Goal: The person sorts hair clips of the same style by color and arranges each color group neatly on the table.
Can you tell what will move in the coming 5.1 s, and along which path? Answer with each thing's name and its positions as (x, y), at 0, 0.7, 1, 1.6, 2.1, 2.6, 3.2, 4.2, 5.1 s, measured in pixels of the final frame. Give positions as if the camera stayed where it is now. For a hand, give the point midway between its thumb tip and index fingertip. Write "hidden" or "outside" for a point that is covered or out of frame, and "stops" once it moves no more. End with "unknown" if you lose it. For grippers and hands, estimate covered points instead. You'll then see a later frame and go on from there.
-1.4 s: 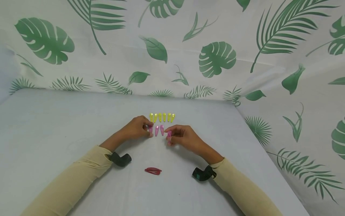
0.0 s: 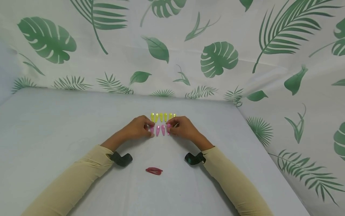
red snap hair clip: (155, 170) (155, 170) (155, 170) (155, 170) (154, 169) (162, 163) (172, 151) (169, 149) (161, 147)
red snap hair clip: (154, 172) (154, 172) (154, 172) (154, 172) (154, 172) (154, 172) (157, 172) (152, 163) (153, 148)
left hand: (160, 130) (160, 129) (161, 128) (158, 125) (161, 134) (164, 148) (167, 169) (166, 158) (160, 144)
right hand: (173, 127) (173, 125) (170, 128) (159, 166) (159, 167) (168, 163) (176, 146) (174, 147) (166, 142)

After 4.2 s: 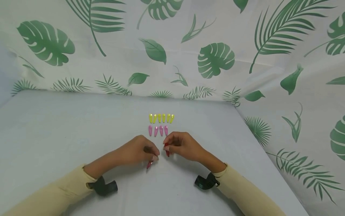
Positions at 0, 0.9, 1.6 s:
red snap hair clip: (167, 149) (159, 147) (158, 146)
red snap hair clip: (150, 164) (151, 149) (150, 145)
left hand: (164, 158) (158, 145) (159, 140)
right hand: (171, 147) (163, 143) (162, 142)

